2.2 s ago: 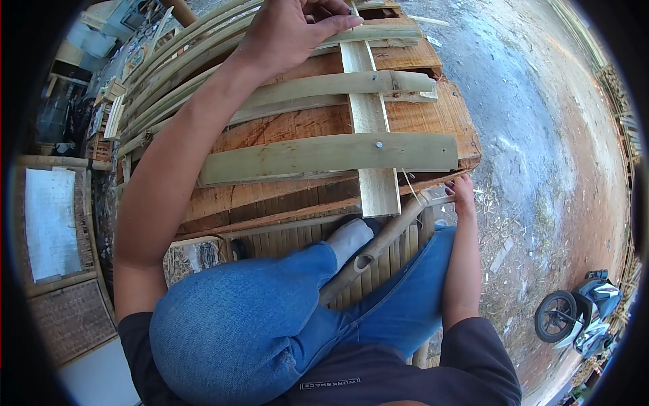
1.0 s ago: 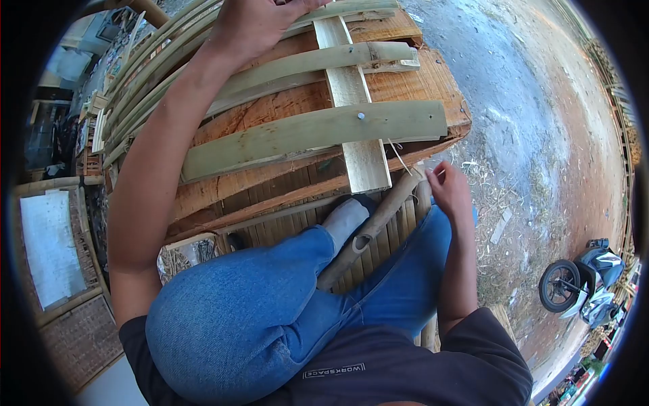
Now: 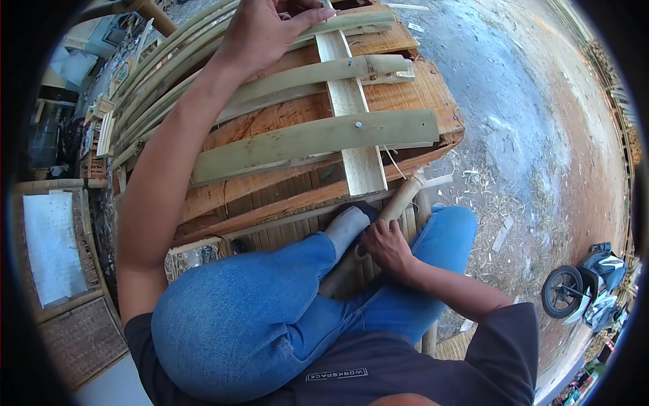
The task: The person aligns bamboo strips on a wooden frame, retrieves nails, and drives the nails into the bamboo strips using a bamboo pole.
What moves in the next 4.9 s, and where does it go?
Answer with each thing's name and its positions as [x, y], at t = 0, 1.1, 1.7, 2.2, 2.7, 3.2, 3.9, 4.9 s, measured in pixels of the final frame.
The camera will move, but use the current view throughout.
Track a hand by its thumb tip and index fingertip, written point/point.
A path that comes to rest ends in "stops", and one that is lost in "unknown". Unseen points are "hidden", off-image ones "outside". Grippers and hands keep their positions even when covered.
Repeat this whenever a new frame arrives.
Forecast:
short bamboo pole with a hole: [373, 235] [381, 233] [401, 221] [400, 212] [398, 221] [388, 233] [407, 231] [526, 189]
small metal nail: [329, 6] [322, 6] [309, 8] [309, 8] [312, 8] [319, 8] [328, 4] [327, 5]
right hand: [372, 247]/[367, 235] [366, 252]/[363, 236] [368, 246]/[367, 236] [369, 248]/[368, 234] [369, 249]/[367, 235] [369, 252]/[367, 237] [409, 232]/[398, 222] [534, 190]/[511, 164]

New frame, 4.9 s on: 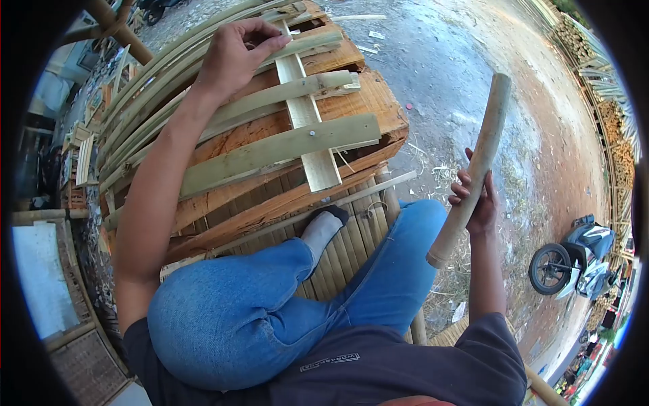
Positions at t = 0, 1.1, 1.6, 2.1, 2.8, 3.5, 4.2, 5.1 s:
short bamboo pole with a hole: [478, 171] [442, 171] [465, 170] [484, 199] [459, 224] [492, 197] [497, 219] [437, 217]
right hand: [490, 172]/[466, 152] [423, 205]/[434, 199] [457, 207]/[446, 188] [494, 209]/[472, 196] [468, 214]/[450, 208] [508, 190]/[483, 158] [506, 222]/[491, 210] [409, 240]/[419, 218]

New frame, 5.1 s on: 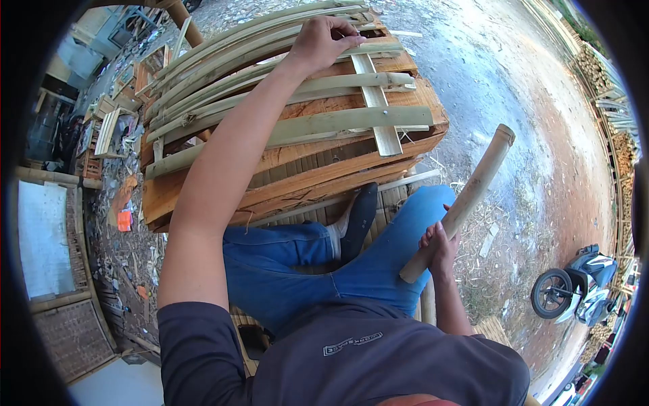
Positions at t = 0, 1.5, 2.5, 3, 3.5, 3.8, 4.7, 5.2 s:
short bamboo pole with a hole: [461, 206] [454, 211] [483, 84] [432, 62] [431, 50] [428, 45] [420, 66] [406, 72]
right hand: [437, 223]/[446, 207] [445, 217]/[446, 204] [484, 143]/[498, 109] [447, 117]/[451, 75] [446, 103]/[452, 54] [437, 99]/[442, 46] [431, 106]/[436, 55] [427, 100]/[429, 49]

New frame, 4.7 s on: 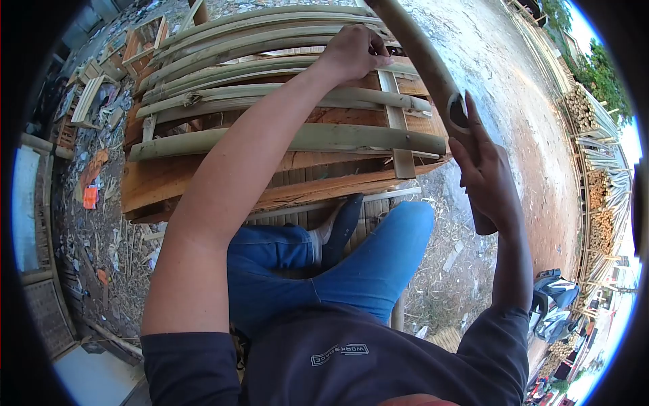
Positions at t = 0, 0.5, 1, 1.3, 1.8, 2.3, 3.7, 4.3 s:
short bamboo pole with a hole: [451, 104] [439, 106] [473, 91] [473, 88] [459, 94] [444, 106] [497, 109] [459, 111]
right hand: [454, 142]/[467, 97] [453, 137]/[464, 90] [460, 131]/[469, 87] [460, 130]/[469, 85] [460, 125]/[465, 83] [458, 131]/[466, 88] [489, 145]/[504, 97] [457, 151]/[468, 106]

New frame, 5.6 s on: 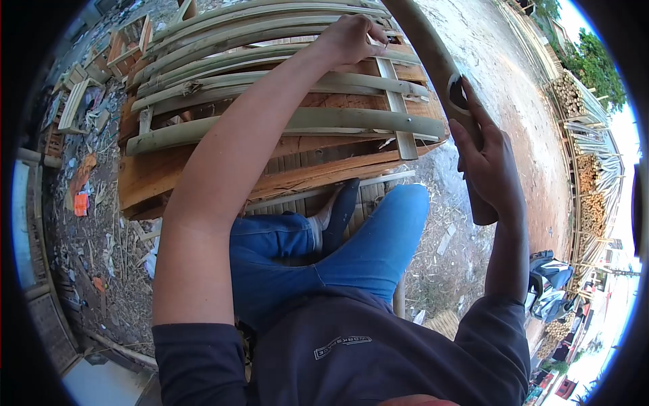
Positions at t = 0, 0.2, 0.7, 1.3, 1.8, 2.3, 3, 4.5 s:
short bamboo pole with a hole: [453, 89] [457, 95] [447, 94] [460, 75] [454, 74] [402, 13] [393, 17] [404, 32]
left hand: [386, 51]/[378, 45] [375, 55]/[376, 39] [374, 66]/[386, 50] [377, 67]/[388, 49] [377, 67]/[388, 49] [375, 68]/[389, 52] [374, 69]/[390, 52] [363, 43]/[381, 36]
right hand: [455, 126]/[464, 85] [459, 131]/[468, 90] [453, 131]/[460, 90] [458, 112]/[465, 74] [458, 111]/[465, 71] [388, 38]/[402, 12] [379, 40]/[387, 15] [387, 42]/[391, 36]

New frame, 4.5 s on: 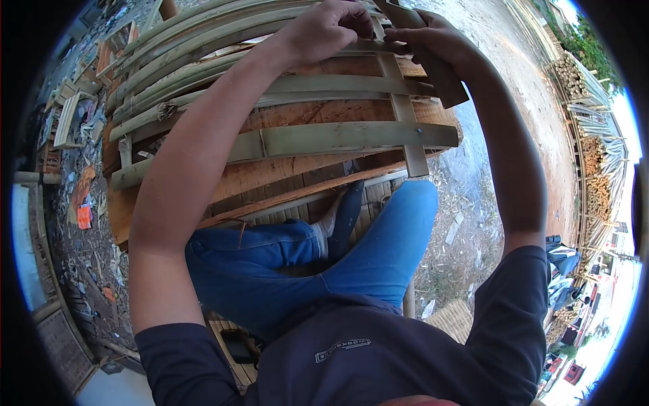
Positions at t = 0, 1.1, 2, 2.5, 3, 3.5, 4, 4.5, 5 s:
short bamboo pole with a hole: [408, 20] [393, 7] [488, 81] outside [401, 6] [400, 8] [401, 9] [403, 13] [404, 14]
left hand: [361, 37]/[382, 27] [375, 66]/[379, 53] [373, 62]/[393, 41] [374, 64]/[393, 44] [373, 64]/[391, 48] [375, 64]/[389, 48] [375, 64]/[382, 52] [365, 48]/[380, 39] [369, 54]/[387, 44]
right hand: [389, 34]/[392, 25] [389, 39]/[397, 33] [488, 118]/[499, 81] [386, 30]/[403, 21] [384, 32]/[397, 30] [383, 33]/[395, 31] [383, 33]/[395, 31] [387, 32]/[397, 33] [389, 32]/[395, 33]

